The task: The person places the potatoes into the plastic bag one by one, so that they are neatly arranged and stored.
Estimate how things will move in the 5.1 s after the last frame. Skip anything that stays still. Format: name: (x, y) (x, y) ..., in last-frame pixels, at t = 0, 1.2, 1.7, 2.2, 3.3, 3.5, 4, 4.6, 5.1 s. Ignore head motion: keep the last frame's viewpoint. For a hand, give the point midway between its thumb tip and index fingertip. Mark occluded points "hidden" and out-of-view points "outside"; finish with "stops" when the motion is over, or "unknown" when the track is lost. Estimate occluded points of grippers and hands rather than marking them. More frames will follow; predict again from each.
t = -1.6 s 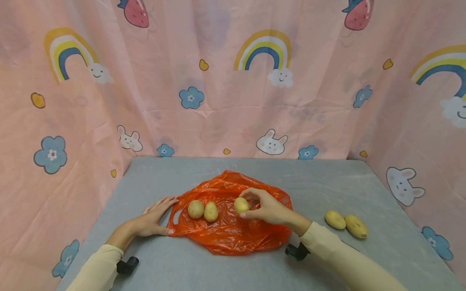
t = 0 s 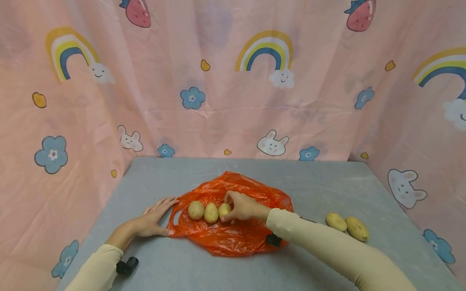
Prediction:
right hand: (230, 211) (230, 209) (234, 202) (241, 197) (260, 195) (264, 194) (270, 194) (283, 191) (294, 192)

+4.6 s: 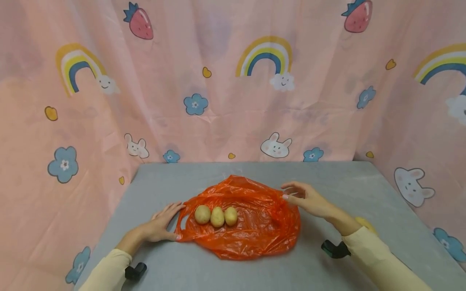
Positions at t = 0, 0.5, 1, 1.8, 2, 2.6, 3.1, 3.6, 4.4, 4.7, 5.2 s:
oval yellow potato: (344, 222) (344, 222) (344, 222) (344, 222) (344, 222) (343, 222) (343, 221) (342, 217) (333, 206) (325, 204) (311, 200)
right hand: (288, 193) (299, 193) (314, 197) (333, 203) (337, 205) (340, 217) (342, 220) (342, 214) (332, 203) (326, 201) (311, 197)

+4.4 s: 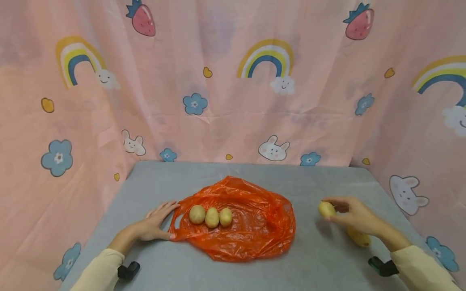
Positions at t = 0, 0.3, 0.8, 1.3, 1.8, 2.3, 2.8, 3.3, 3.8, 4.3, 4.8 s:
oval yellow potato: (328, 210) (320, 208) (306, 204) (293, 202) (284, 205) (269, 210) (255, 212) (246, 216) (244, 218) (241, 217) (241, 216)
right hand: (327, 208) (321, 205) (307, 201) (296, 201) (286, 204) (270, 207) (258, 208) (249, 215) (247, 216) stops

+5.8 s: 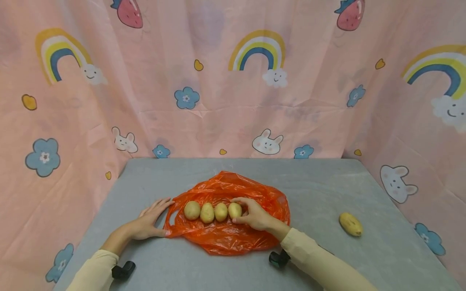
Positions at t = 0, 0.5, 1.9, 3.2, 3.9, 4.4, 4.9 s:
right hand: (238, 209) (237, 209) (239, 210) (247, 204) (260, 198) (278, 197) (298, 197)

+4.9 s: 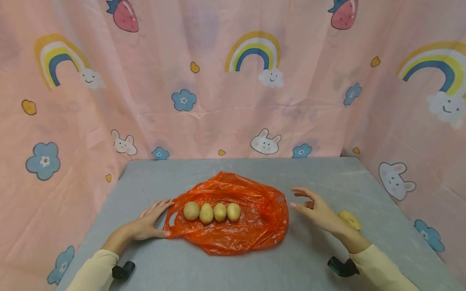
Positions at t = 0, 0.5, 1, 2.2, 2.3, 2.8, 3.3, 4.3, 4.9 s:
large oblong potato: (349, 221) (349, 221) (349, 221) (349, 222) (349, 222) (349, 222) (349, 223) (336, 215) (327, 211)
right hand: (296, 196) (315, 198) (334, 199) (348, 218) (349, 218) (348, 220) (347, 221) (336, 212) (327, 209)

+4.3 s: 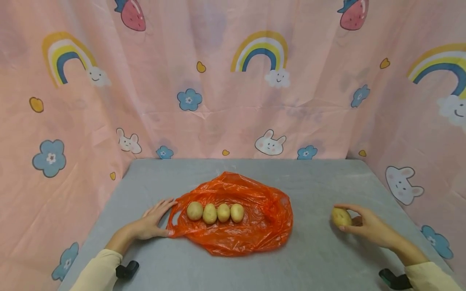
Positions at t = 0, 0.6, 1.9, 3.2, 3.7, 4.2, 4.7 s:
large oblong potato: (341, 218) (332, 215) (292, 209) (258, 209) (254, 213) stops
right hand: (341, 215) (332, 213) (294, 207) (261, 207) (260, 208) (256, 216) (256, 214)

